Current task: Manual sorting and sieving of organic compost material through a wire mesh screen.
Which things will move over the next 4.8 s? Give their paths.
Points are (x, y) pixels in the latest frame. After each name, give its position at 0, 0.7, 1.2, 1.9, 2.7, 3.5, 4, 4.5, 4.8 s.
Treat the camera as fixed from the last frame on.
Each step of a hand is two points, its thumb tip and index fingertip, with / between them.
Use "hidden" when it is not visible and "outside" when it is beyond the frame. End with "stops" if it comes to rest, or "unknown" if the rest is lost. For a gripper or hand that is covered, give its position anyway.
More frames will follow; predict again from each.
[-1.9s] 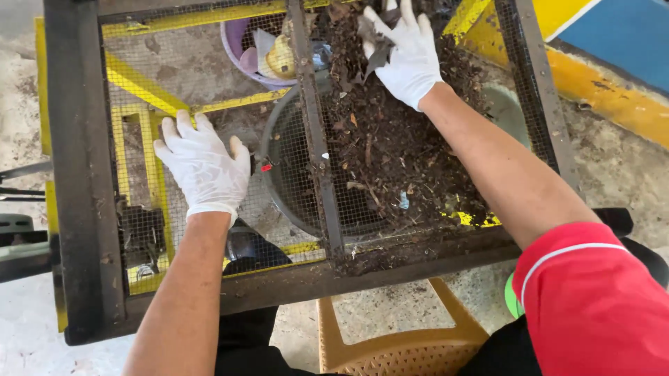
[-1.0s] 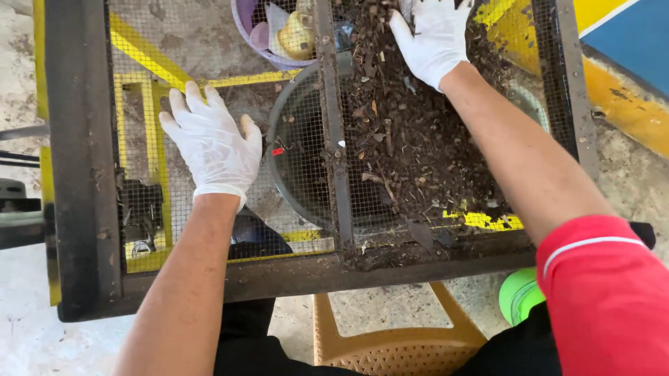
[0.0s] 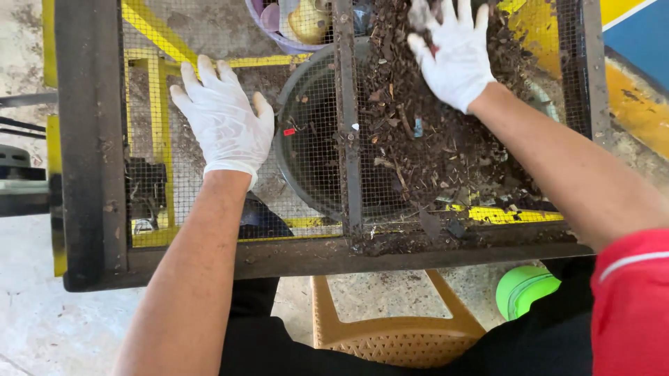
pile of dark compost debris: (444, 115) (447, 92) (438, 98) (447, 86) (438, 74) (442, 93) (433, 69) (442, 85) (446, 82)
right hand: (413, 43)/(424, 12) (430, 197)/(438, 129) (417, 13)/outside (418, 179)/(421, 111) (419, 95)/(421, 43) (390, 28)/outside (417, 149)/(417, 91) (360, 155)/(367, 85) (361, 17)/outside

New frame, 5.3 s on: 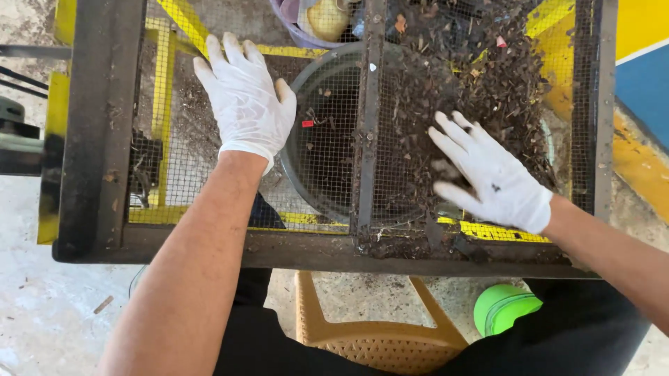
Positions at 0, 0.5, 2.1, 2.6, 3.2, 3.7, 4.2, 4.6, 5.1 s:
pile of dark compost debris: (476, 94) (487, 105) hidden (494, 121) (489, 99) (495, 107) (497, 108) (504, 108) (497, 117)
right hand: (438, 184)/(432, 132) (386, 137)/(394, 74) unknown

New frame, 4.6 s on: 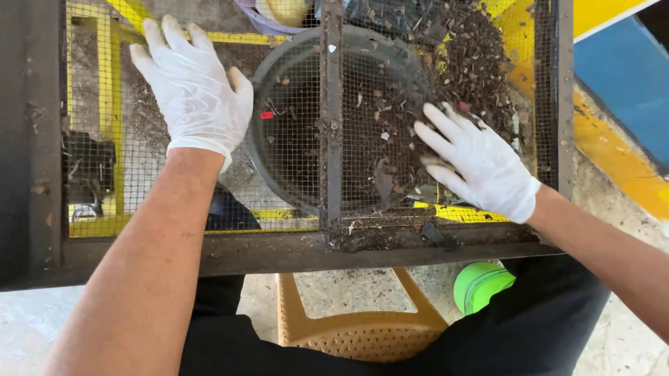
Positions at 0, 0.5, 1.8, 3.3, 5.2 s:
pile of dark compost debris: (465, 89) (460, 99) (438, 120) (442, 120) (407, 132)
left hand: (232, 70)/(185, 22) (231, 71)/(185, 20) (230, 70)/(183, 24) (239, 82)/(195, 34) unknown
right hand: (430, 169)/(423, 120) (444, 54)/(451, 6) (428, 57)/(425, 22) (429, 48)/(435, 2) (409, 152)/(404, 111)

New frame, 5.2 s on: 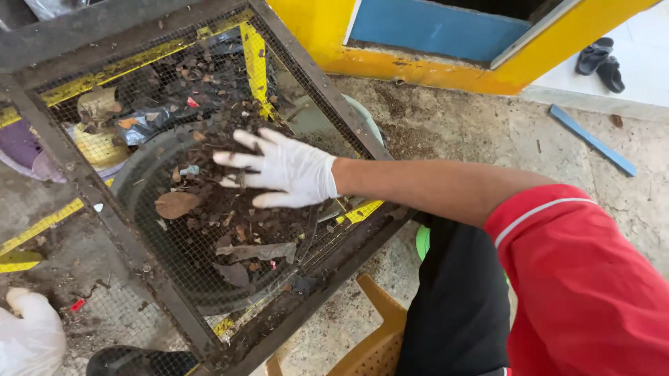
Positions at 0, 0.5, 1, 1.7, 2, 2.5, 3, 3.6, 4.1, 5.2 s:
pile of dark compost debris: (240, 193) (246, 154) (239, 187) (244, 183) (225, 195) (216, 189) (206, 192) (224, 169) (249, 165) (261, 161)
metal-framed wire mesh sieve: (113, 225) (113, 225) (113, 225) (113, 225) (113, 225) (113, 225) (113, 225) (124, 239) (139, 225) (136, 220)
right hand: (257, 206)/(222, 181) (189, 247)/(152, 191) (193, 147)/(168, 106) (251, 145)/(219, 113) (144, 155)/(121, 103) (274, 206)/(228, 179) (246, 210)/(208, 175) (320, 204)/(289, 179) (343, 200)/(321, 159) (344, 206)/(322, 170)

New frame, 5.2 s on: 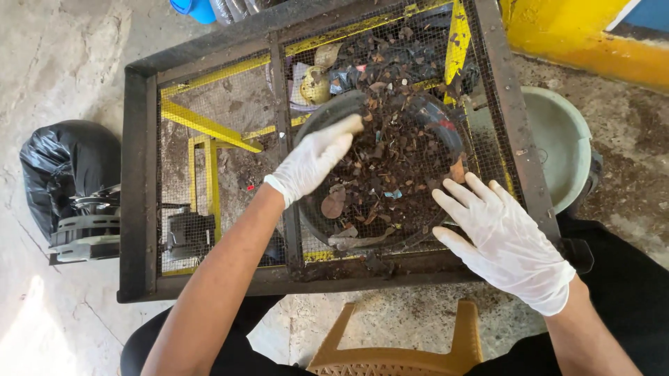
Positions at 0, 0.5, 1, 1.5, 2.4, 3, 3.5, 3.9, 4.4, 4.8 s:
pile of dark compost debris: (389, 157) (396, 157) (389, 164) (394, 157) (398, 171) (435, 186) (473, 191) (431, 166) (402, 158) (390, 152)
metal-framed wire mesh sieve: (286, 157) (289, 152) (295, 156) (296, 151) (304, 138) (300, 144) (318, 138) (330, 137) stops
left hand: (355, 147)/(362, 124) (364, 180)/(348, 136) (389, 78)/(375, 43) (387, 45)/(385, 23) (429, 99)/(432, 66) (456, 130)/(473, 94) (448, 166)/(466, 131) (402, 183)/(415, 165) (380, 172)/(402, 137) (374, 176)/(393, 131)
right hand: (440, 233)/(440, 190) (442, 232)/(442, 188) (441, 231)/(443, 187) (438, 232)/(441, 190) (421, 232)/(434, 198) (417, 238)/(425, 203) (425, 228)/(440, 215) (437, 227)/(455, 229) (442, 221)/(464, 225) (438, 225)/(461, 226)

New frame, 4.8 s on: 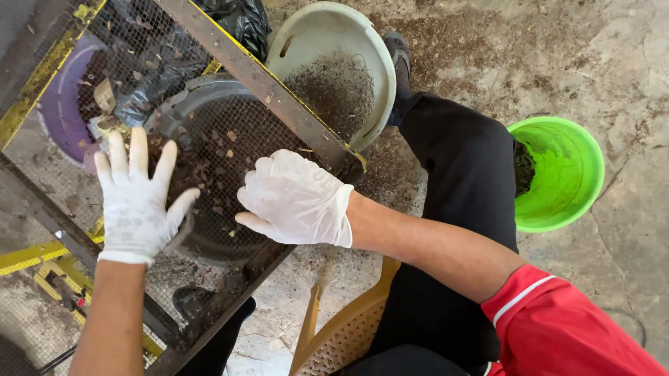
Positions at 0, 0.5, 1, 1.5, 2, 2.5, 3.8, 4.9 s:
pile of dark compost debris: (162, 183) (167, 176) (172, 182) (175, 185) (178, 190) (176, 187) (181, 184) (211, 175)
metal-framed wire mesh sieve: (68, 235) (85, 226) (93, 226) (94, 226) (97, 231) (117, 226) (131, 219) (158, 231)
left hand: (199, 198)/(174, 147) (105, 139)/(108, 137) (98, 147)/(96, 123) (113, 172)/(106, 145) (144, 188)/(149, 168) (137, 170)/(137, 165) (144, 175)/(144, 170) (212, 162)/(200, 152)
right hand: (243, 225)/(269, 206) (245, 225)/(272, 207) (247, 224)/(272, 205) (248, 224)/(272, 205) (250, 227)/(275, 208) (254, 222)/(276, 205) (259, 227)/(279, 208) (267, 240)/(292, 222)

